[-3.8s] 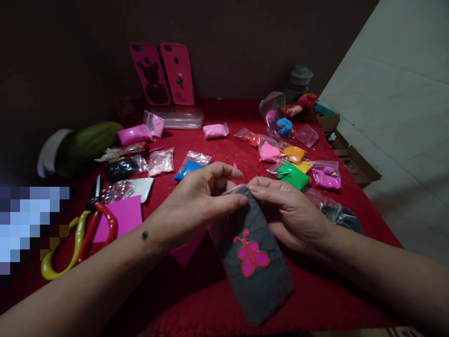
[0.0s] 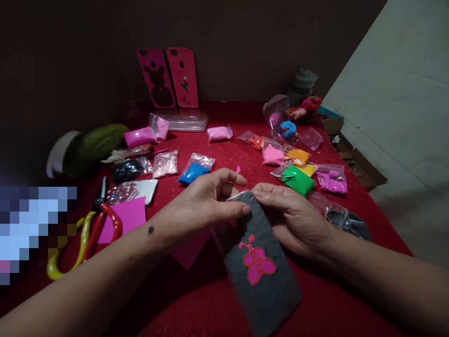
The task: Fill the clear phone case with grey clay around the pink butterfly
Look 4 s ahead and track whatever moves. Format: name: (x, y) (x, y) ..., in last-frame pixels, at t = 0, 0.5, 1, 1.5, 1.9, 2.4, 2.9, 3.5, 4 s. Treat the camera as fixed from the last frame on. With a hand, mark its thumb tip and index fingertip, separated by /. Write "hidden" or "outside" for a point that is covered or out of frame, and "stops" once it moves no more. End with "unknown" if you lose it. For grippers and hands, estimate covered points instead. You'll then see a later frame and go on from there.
left hand: (254, 209)/(247, 189) (246, 211)/(243, 189) (257, 220)/(249, 185) (250, 219)/(248, 193) (246, 217)/(248, 196) (244, 211)/(244, 189) (242, 206)/(242, 188) (241, 210)/(242, 189) (244, 206)/(241, 187)

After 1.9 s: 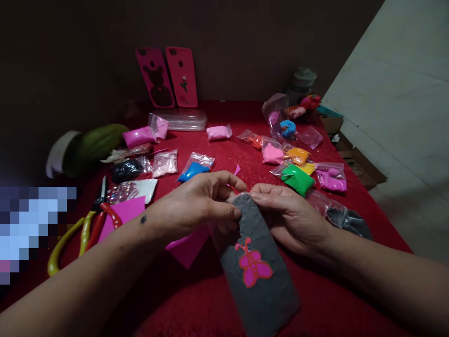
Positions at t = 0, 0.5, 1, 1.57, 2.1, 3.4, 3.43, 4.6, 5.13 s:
left hand: (246, 215)/(247, 194) (243, 209)/(243, 187) (241, 204)/(241, 186) (240, 208)/(241, 188) (243, 205)/(241, 185) (252, 211)/(245, 187) (253, 210)/(246, 187) (254, 210)/(248, 184) (252, 197)/(246, 185)

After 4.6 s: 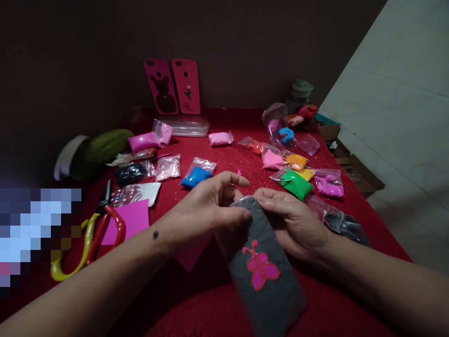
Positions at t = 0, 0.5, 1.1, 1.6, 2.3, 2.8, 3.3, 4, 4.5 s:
left hand: (256, 213)/(250, 188) (254, 201)/(247, 189) (246, 197)/(247, 188) (246, 199)/(247, 189) (248, 194)/(246, 190) (257, 205)/(249, 191) (256, 200)/(249, 188) (257, 197)/(250, 189) (265, 200)/(250, 189)

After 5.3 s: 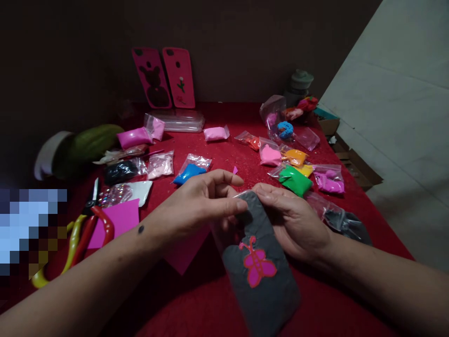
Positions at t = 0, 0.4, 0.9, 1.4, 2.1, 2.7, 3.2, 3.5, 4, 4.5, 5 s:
left hand: (252, 203)/(245, 188) (252, 212)/(246, 186) (253, 210)/(246, 189) (248, 191)/(244, 193) (244, 223)/(245, 195) (252, 215)/(244, 188) (252, 220)/(246, 188) (247, 219)/(244, 188) (243, 215)/(240, 186) (241, 216)/(242, 189) (244, 214)/(243, 189)

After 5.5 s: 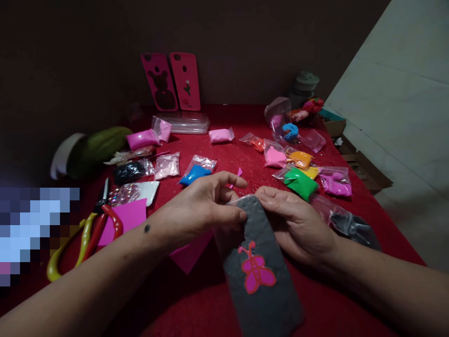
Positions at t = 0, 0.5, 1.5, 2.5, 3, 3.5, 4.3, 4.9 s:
left hand: (252, 215)/(247, 188) (248, 212)/(244, 186) (247, 205)/(243, 186) (255, 221)/(249, 189) (248, 210)/(245, 186) (246, 199)/(241, 178) (250, 205)/(244, 183) (257, 205)/(249, 188)
right hand: (255, 198)/(261, 208) (256, 196)/(261, 207) (255, 195)/(261, 206) (255, 199)/(260, 208) (256, 197)/(261, 208) (246, 217)/(238, 211) (249, 211)/(241, 211) (250, 206)/(250, 217)

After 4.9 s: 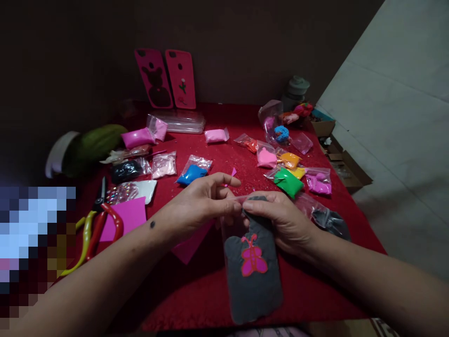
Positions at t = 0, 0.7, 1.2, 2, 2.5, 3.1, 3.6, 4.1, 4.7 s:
clear phone case with grey clay and pink butterfly: (252, 258) (254, 252) (253, 247) (271, 259) (270, 258) (265, 258) (260, 255) stops
blue plastic sculpting tool: hidden (214, 194) (214, 198) (215, 205) (207, 224) (205, 217) (214, 213) (217, 222) (221, 216)
left hand: (248, 203)/(242, 188) (210, 206)/(211, 209) (199, 196)/(207, 199) (215, 207)/(231, 199) (218, 213)/(227, 226) (230, 216)/(241, 224) (231, 208)/(245, 227) (233, 221)/(242, 215) (238, 214)/(246, 218)
right hand: (242, 205)/(242, 214) (250, 199)/(253, 207) (250, 195)/(253, 205) (253, 195)/(256, 203) (250, 195)/(249, 202) (249, 195)/(253, 205) (247, 197)/(246, 206) (252, 187)/(249, 206) (248, 188)/(249, 211)

